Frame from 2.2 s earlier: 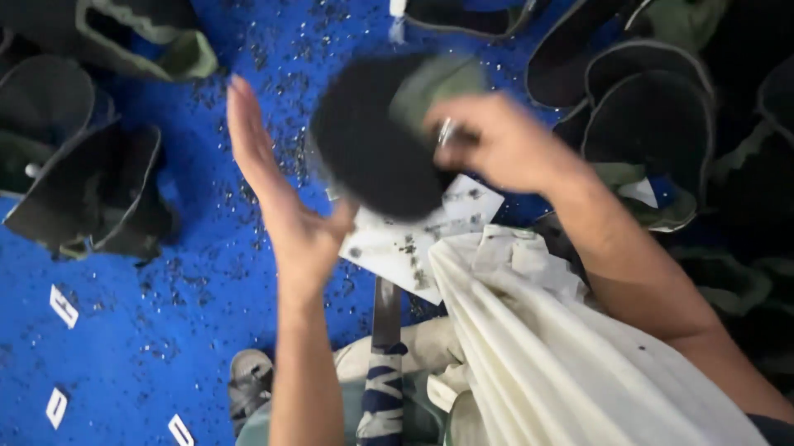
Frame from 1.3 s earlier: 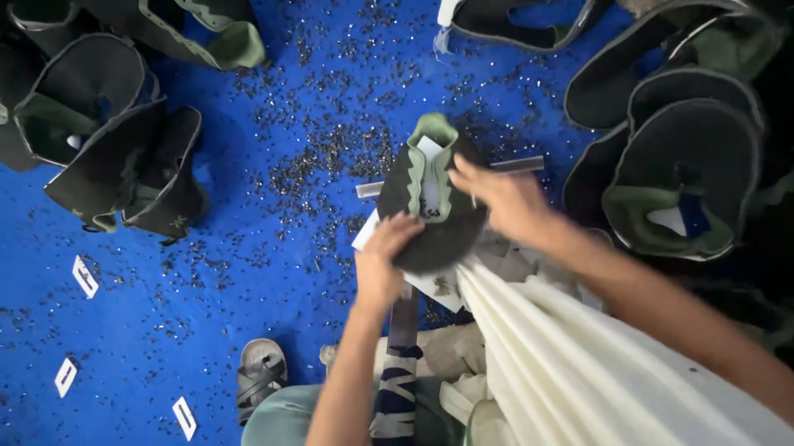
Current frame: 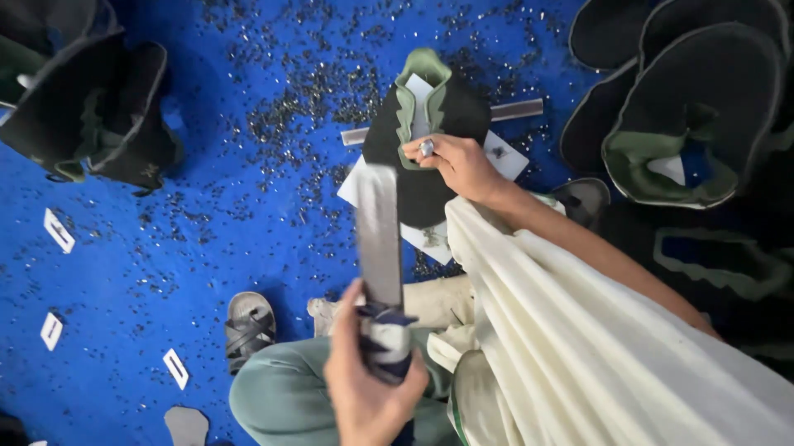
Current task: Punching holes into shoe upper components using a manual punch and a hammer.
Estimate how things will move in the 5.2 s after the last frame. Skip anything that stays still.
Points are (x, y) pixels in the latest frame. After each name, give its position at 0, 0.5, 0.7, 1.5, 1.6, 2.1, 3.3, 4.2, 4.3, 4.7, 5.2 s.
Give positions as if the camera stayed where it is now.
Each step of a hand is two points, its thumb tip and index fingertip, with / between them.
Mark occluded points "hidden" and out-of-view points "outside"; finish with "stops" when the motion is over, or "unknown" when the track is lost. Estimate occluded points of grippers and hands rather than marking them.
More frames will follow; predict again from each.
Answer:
flat metal striking bar with cloth-wrapped handle: (383, 297) (398, 250) (359, 276) (307, 384) (348, 379) (310, 378) (340, 276) (353, 365) (393, 227) (351, 375) (331, 384)
small metal hole punch: (427, 149) (448, 123) (444, 127) (439, 103) (437, 115) (442, 86) (409, 128) (404, 137) (405, 133) (409, 118) (410, 88)
left hand: (416, 355)/(355, 289) (423, 289)/(396, 277) (410, 308)/(379, 306) (405, 303)/(366, 307) (407, 298)/(375, 295) (403, 296)/(365, 291) (395, 302)/(361, 298) (393, 286)/(361, 278) (407, 269)/(379, 257) (399, 282)/(371, 285) (401, 282)/(355, 274)
right hand: (428, 155)/(416, 151) (438, 138)/(431, 143) (439, 123)/(434, 130) (432, 106)/(425, 110) (427, 121)/(423, 123) (432, 90)/(427, 91) (406, 119)/(399, 121) (398, 140)/(389, 140) (402, 153)/(386, 144) (403, 124)/(398, 127) (403, 96)/(398, 100)

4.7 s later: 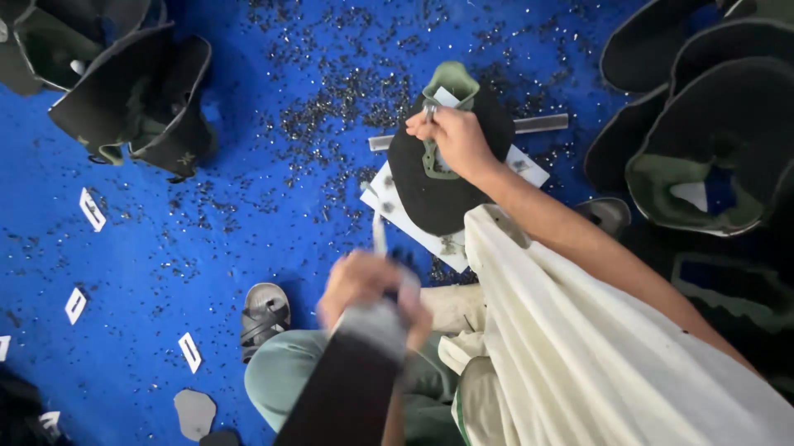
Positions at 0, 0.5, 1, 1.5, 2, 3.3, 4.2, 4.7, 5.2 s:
black shoe upper with green trim: (447, 151) (447, 151) (447, 151) (447, 151) (444, 51) hidden hidden hidden hidden
black shoe upper with green trim: outside outside outside outside outside (429, 77) (455, 141) (452, 115) (458, 135)
flat metal striking bar with cloth-wrapped handle: (357, 365) (338, 372) (299, 374) (390, 309) (422, 314) stops
small metal hole punch: (429, 118) (433, 88) (438, 71) (547, 62) (572, 23) hidden hidden (504, 170) (503, 195)
left hand: (411, 278)/(384, 279) (413, 278)/(369, 267) (409, 293)/(357, 286) (406, 337)/(369, 317) (376, 18)/(361, 13) (388, 134)/(412, 108) (405, 181)/(388, 155) (433, 202)/(448, 172) (454, 232)/(454, 205)
right hand: (424, 123)/(418, 126) (425, 95)/(420, 99) (430, 74)/(425, 83) (543, 54)/(528, 60) (578, 34)/(565, 24) (479, 94)/(446, 61) (503, 186)/(479, 164) (506, 174)/(483, 155) (500, 198)/(489, 181)

